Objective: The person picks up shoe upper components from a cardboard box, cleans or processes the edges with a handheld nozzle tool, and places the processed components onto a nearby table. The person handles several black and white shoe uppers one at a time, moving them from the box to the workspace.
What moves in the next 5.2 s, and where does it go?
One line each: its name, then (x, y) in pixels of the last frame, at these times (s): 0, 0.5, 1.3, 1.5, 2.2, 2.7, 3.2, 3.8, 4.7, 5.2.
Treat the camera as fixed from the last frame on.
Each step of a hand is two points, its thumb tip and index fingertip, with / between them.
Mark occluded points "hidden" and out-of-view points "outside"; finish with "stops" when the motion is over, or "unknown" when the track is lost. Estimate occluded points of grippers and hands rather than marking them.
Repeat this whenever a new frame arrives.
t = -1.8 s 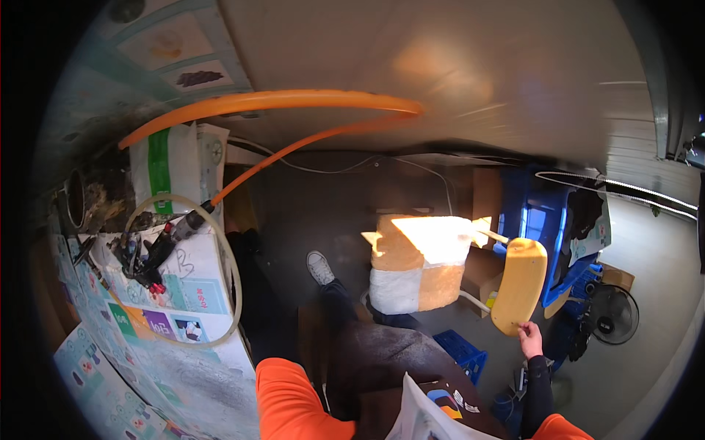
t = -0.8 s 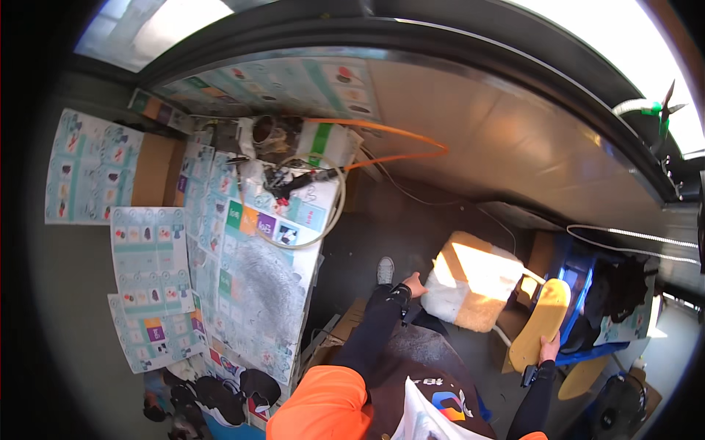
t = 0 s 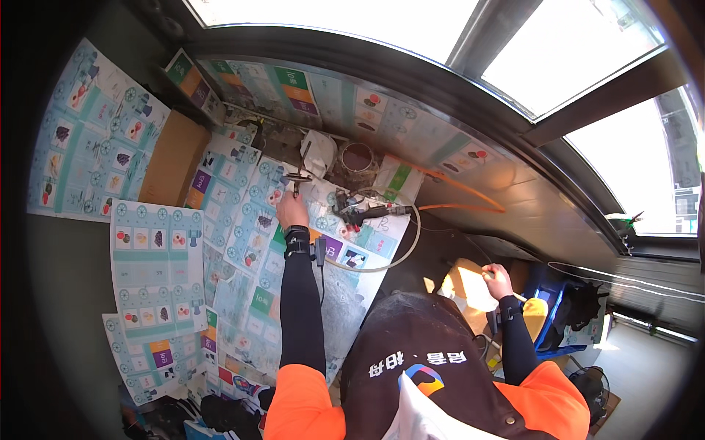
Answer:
wooden chair with checkered cushion: (476, 297) (476, 297) (476, 297) (476, 297) (476, 297) (476, 297) (476, 297) (510, 347) hidden hidden
metal glue pot lid with pale hose: (295, 178) (344, 164) (353, 154) (357, 160) stops
left hand: (300, 197)/(294, 198) (332, 176)/(321, 173) (344, 149)/(345, 152) (347, 171)/(347, 149) (359, 162)/(346, 155) (387, 185)/(357, 173) (427, 362)/(433, 361) (452, 323)/(437, 321) (439, 324)/(430, 323) (419, 324)/(414, 322)
right hand: (484, 275)/(486, 270) (465, 231)/(464, 227) (488, 232)/(486, 231) (485, 236)/(483, 235) (476, 235)/(475, 234) (461, 228)/(458, 227) (444, 234)/(444, 232) (450, 234)/(454, 230) (459, 247)/(461, 245) (435, 233)/(436, 232)

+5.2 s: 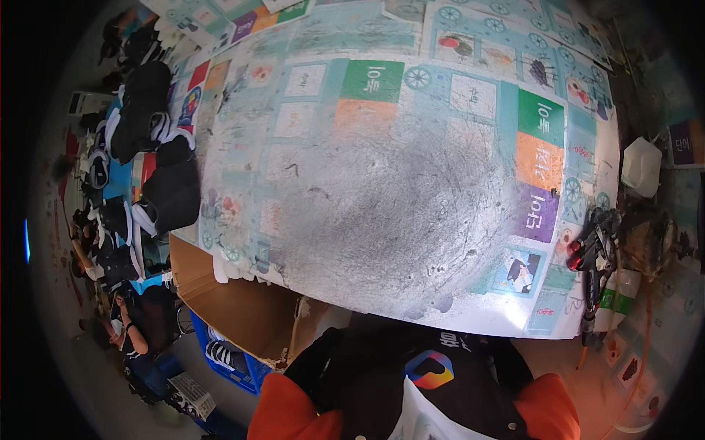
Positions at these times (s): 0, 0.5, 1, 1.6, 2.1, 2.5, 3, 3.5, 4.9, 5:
black shoe upper with white lining: (169, 194) (169, 194) (169, 194) (169, 194) (169, 194) (169, 194) (169, 194) (153, 205) (318, 330) (318, 329)
left hand: (357, 326)/(358, 316) (362, 301)/(359, 297) (329, 301)/(313, 298) (365, 308)/(351, 311) (347, 318)/(345, 303) (338, 317)/(336, 311) (312, 295)/(314, 285) (149, 223)/(137, 220) (272, 314)/(277, 313) (271, 311)/(277, 312)
right hand: (488, 323)/(487, 323) (508, 278)/(509, 272) (500, 293)/(500, 283) (461, 290)/(470, 284) (480, 296)/(488, 292) (474, 273)/(472, 269) (487, 257)/(500, 235) (422, 365)/(421, 351) (309, 300)/(313, 297) (306, 301)/(311, 297)

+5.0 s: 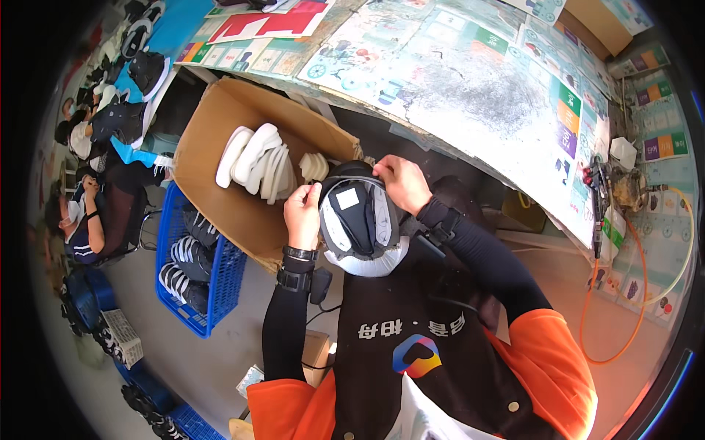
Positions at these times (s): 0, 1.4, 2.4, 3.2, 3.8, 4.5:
black spray gun with red knobs and orange hose: (597, 196) (597, 196) (585, 170) (563, 129) (552, 127) (540, 139)
black shoe upper with white lining: (361, 218) (348, 182) (461, 64) (462, 70) (465, 70) (456, 75)
left hand: (316, 185)/(319, 191) (274, 127)/(297, 105) (451, 26)/(447, 35) (455, 33)/(447, 41) (459, 35)/(446, 41) (454, 32)/(437, 35)
right hand: (378, 169)/(379, 171) (442, 120)/(448, 100) (588, 182)/(598, 179) (571, 148)/(562, 138) (560, 143)/(556, 140) (554, 160)/(549, 153)

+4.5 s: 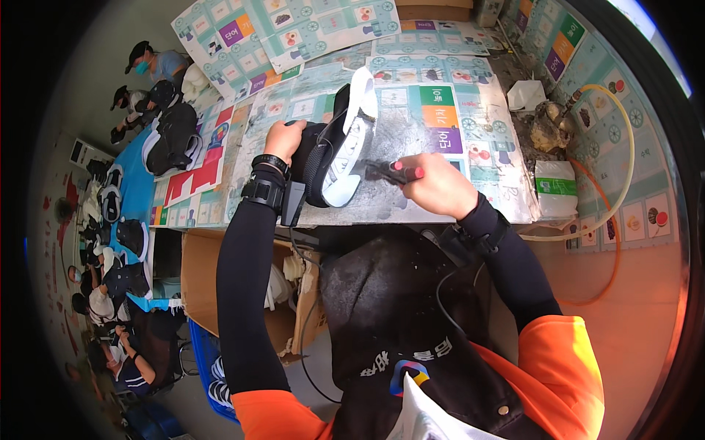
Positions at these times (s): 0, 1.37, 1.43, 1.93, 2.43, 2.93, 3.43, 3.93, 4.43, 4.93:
black spray gun with red knobs and orange hose: (392, 173) (375, 161) (372, 164) (385, 162) (381, 186) (372, 190) (357, 180) (365, 161) (366, 157) (368, 173)
black shoe upper with white lining: (334, 148) (323, 130) (321, 131) (321, 137) (344, 149) (336, 130) (339, 142) (324, 158) (325, 150) (324, 162)
left hand: (304, 121)/(300, 128) (290, 109)/(293, 113) (288, 110)/(291, 114) (285, 117)/(288, 119) (306, 112)/(313, 116) (302, 93)/(304, 102) (303, 111)/(306, 122) (289, 115)/(289, 128) (294, 109)/(292, 120) (289, 118)/(284, 133)
right hand: (410, 183)/(406, 179) (397, 168)/(390, 167) (393, 172)/(387, 170) (404, 169)/(400, 165) (426, 187)/(413, 177) (427, 173)/(409, 160) (409, 163)/(401, 156) (394, 165)/(387, 157) (397, 161)/(390, 158) (399, 174)/(392, 171)

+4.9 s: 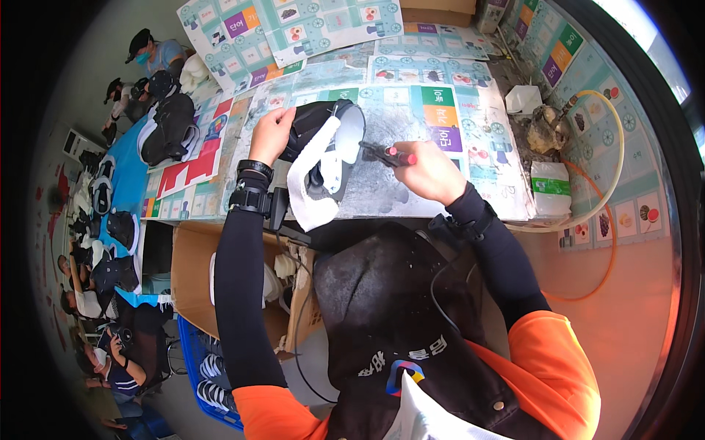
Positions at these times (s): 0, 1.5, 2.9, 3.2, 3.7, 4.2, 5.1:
black spray gun with red knobs and orange hose: (388, 155) (394, 172) (468, 141) (444, 148) (393, 153) (393, 142) (385, 138)
black shoe upper with white lining: (325, 154) (318, 169) (247, 161) (295, 128) (315, 129) (312, 129) (306, 104)
left hand: (293, 108)/(286, 124) (279, 125)/(277, 141) (230, 131)/(226, 123) (330, 114)/(324, 113) (347, 104)/(342, 96) (349, 102)/(342, 94) (351, 100)/(349, 89)
right hand: (404, 166)/(397, 164) (404, 184)/(399, 180) (483, 159)/(465, 142) (448, 166)/(448, 153) (401, 167)/(396, 166) (403, 153)/(396, 153) (399, 148)/(396, 150)

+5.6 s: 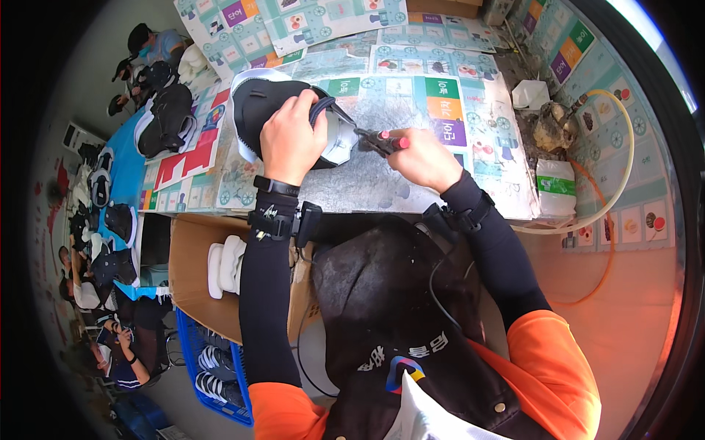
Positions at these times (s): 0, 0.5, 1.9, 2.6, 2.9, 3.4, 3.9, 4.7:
black spray gun with red knobs and orange hose: (382, 142) (383, 160) (379, 179) (505, 171) (505, 171) (489, 151) (482, 148) (433, 189)
black shoe upper with white lining: (289, 119) (282, 153) (278, 163) (293, 159) (287, 172) (282, 167) (313, 133) (313, 134)
left hand: (323, 112)/(315, 104) (311, 176)/(305, 157) (306, 193)/(295, 178) (225, 198)/(231, 186) (211, 210)/(216, 195) (214, 161)/(226, 164) (277, 113)/(284, 128) (283, 111)/(285, 128)
right hand: (397, 152)/(392, 152) (396, 169)/(393, 171) (401, 199)/(390, 195) (353, 149)/(375, 118) (352, 126)/(343, 146) (467, 156)/(484, 138) (466, 169)/(462, 160) (432, 205)/(423, 198)

